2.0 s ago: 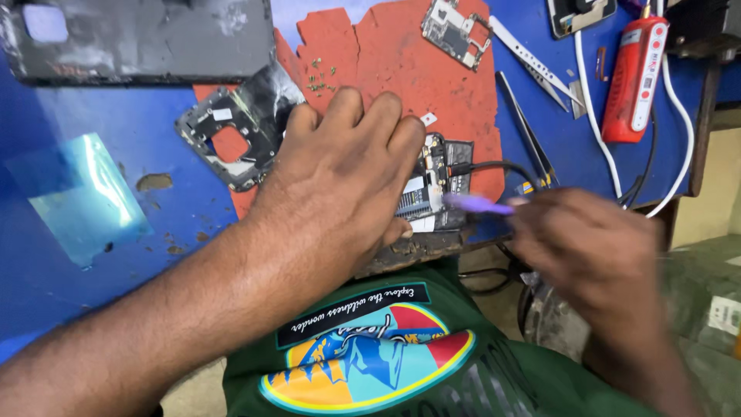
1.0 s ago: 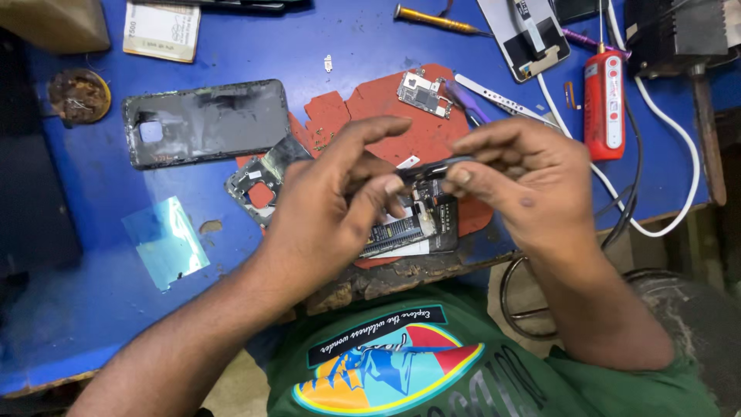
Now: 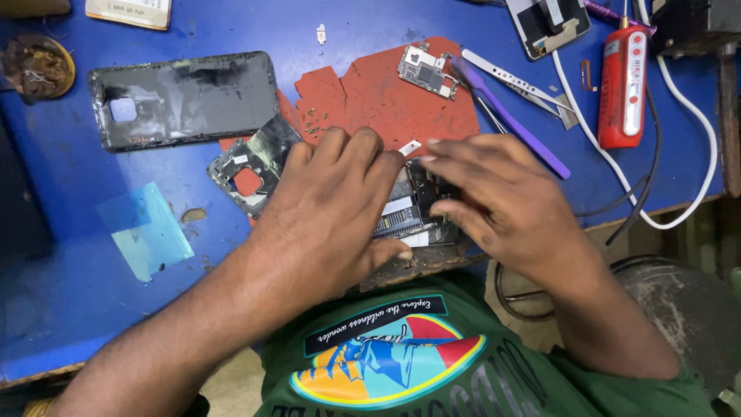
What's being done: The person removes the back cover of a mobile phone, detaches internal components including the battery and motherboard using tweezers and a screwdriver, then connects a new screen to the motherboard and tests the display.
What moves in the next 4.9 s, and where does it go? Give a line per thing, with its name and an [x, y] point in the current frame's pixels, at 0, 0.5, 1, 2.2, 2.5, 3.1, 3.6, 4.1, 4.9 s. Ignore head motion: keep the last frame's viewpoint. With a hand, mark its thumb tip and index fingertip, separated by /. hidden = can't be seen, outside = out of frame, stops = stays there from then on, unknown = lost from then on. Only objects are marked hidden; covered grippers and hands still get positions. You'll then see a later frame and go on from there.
opened smartphone: [396, 212] [384, 213] [383, 211] [381, 210] [384, 210] [349, 200] [337, 198] stops
black phone speaker cover: [424, 197] [414, 202] [413, 202] [408, 205] [410, 204] [408, 207] [406, 198] stops
left hand: [399, 252]/[394, 163] [379, 254]/[380, 164] [376, 252]/[374, 160] [376, 251]/[365, 169] [377, 245]/[383, 172] [377, 247]/[386, 225] [363, 256]/[398, 216] [386, 254]/[397, 221] [380, 254]/[398, 207]
right hand: [436, 213]/[429, 161] [418, 227]/[412, 181] [420, 228]/[414, 191] [418, 238]/[406, 171] [419, 238]/[410, 174] [456, 193]/[466, 168] [524, 106]/[521, 92] outside [439, 20]/outside

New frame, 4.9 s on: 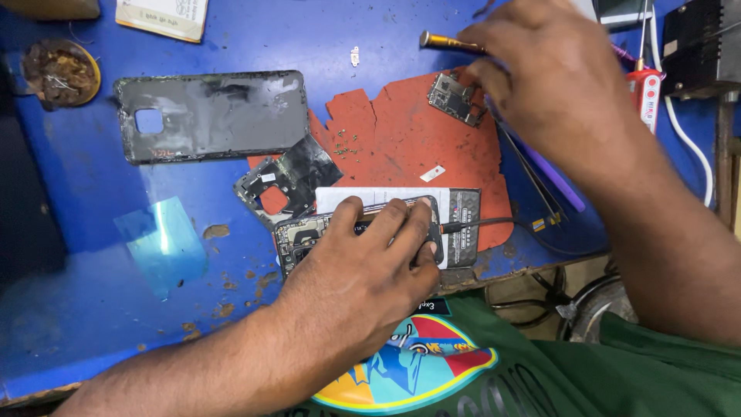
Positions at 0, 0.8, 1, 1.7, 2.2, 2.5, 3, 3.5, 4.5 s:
gold precision screwdriver: [463, 45] [423, 135] [416, 137] [519, 180] [497, 213] [495, 214] [495, 214] [494, 220] [464, 244]
opened smartphone: [357, 237] [339, 243] [340, 243] [347, 247] stops
left hand: [401, 295]/[421, 248] [403, 303]/[416, 271] [405, 307]/[411, 279] [402, 298]/[412, 255] [397, 298]/[419, 256] [398, 297]/[418, 256] [401, 296]/[416, 258] [400, 298]/[416, 259] [396, 305]/[403, 280]
right hand: [473, 68]/[477, 47] [411, 144]/[436, 113] [406, 146]/[428, 118] [494, 185]/[549, 159] [479, 222]/[519, 193] [477, 223]/[517, 195] [476, 222]/[516, 195] [480, 226]/[521, 204] [431, 252]/[479, 229]

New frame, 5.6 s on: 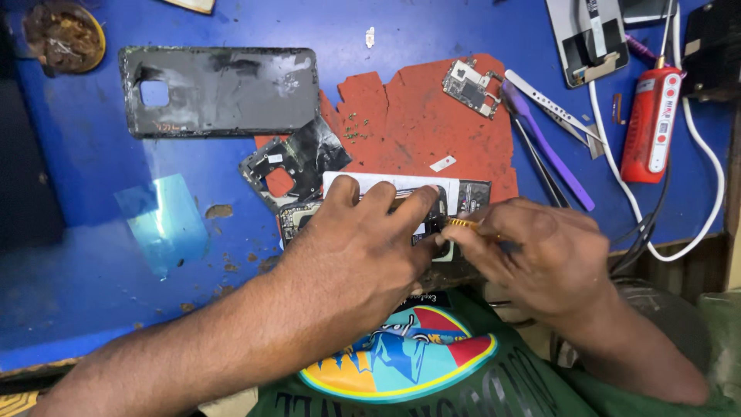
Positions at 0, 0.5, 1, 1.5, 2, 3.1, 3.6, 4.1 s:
gold precision screwdriver: [472, 225] [467, 231] [460, 227] [464, 107] [513, 127] [539, 177] [541, 179] [506, 209]
opened smartphone: [361, 224] [365, 226] [366, 224] [404, 229] [373, 231] stops
left hand: [409, 276]/[422, 243] [412, 284]/[410, 254] [407, 275]/[424, 247] [420, 269]/[427, 235] [380, 128]/[387, 106] [421, 180]/[428, 168] [426, 184]/[428, 169] [408, 160]/[413, 146]
right hand: [448, 233]/[496, 205] [450, 240]/[488, 222] [453, 242]/[481, 221] [440, 119]/[484, 88] [484, 134]/[553, 102] [514, 181]/[595, 161] [517, 184]/[595, 164] [478, 204]/[525, 194]

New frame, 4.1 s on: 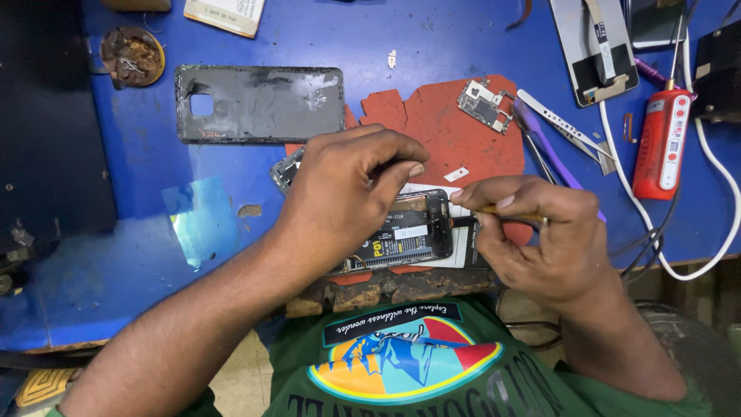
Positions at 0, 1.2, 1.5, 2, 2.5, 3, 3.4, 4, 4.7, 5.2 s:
gold precision screwdriver: [504, 212] [460, 202] [461, 200] [530, 183] [519, 209] [532, 234] [490, 266] [477, 261] [459, 258] [479, 255]
opened smartphone: [388, 234] [395, 239] [396, 240] [394, 239] [397, 241] [413, 232] stops
left hand: [413, 165]/[417, 154] [418, 190]/[407, 187] [413, 191]/[408, 187] [426, 201]/[413, 189] [429, 203]/[412, 192] [426, 268]/[445, 175] [414, 273]/[435, 188] [411, 270]/[431, 187] stops
right hand: [479, 209]/[518, 196] [461, 212]/[476, 192] [454, 203]/[477, 191] [492, 191]/[541, 159] [491, 207]/[561, 189] [501, 236]/[561, 212] [481, 273]/[516, 271] [461, 273]/[506, 254] [482, 294]/[494, 278] [468, 263]/[501, 248]

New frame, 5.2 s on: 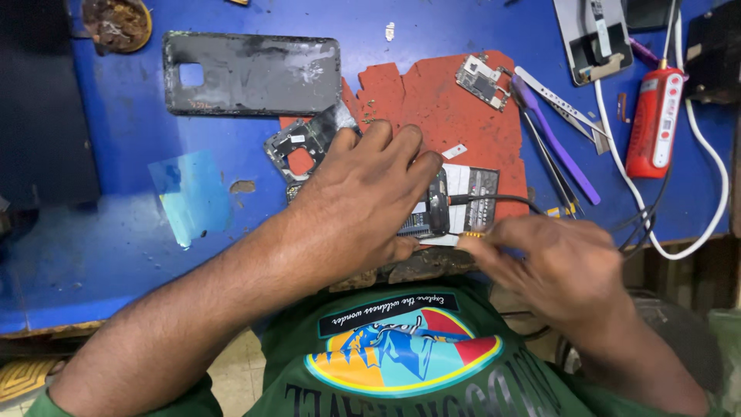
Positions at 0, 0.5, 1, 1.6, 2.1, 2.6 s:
gold precision screwdriver: [477, 235] [491, 234] [473, 239] [470, 237] [533, 219] [522, 209]
opened smartphone: [411, 215] [416, 213] [417, 212] [420, 210] [419, 216] [367, 217]
left hand: [406, 252]/[426, 170] [407, 252]/[428, 168] [408, 247]/[430, 164] [407, 247]/[430, 164] [411, 250]/[427, 172] [249, 27]/[259, 10]
right hand: [465, 243]/[500, 228] [462, 234]/[496, 221] [459, 250]/[497, 232] [469, 254]/[478, 239] [499, 222]/[517, 206] [495, 203]/[501, 173]

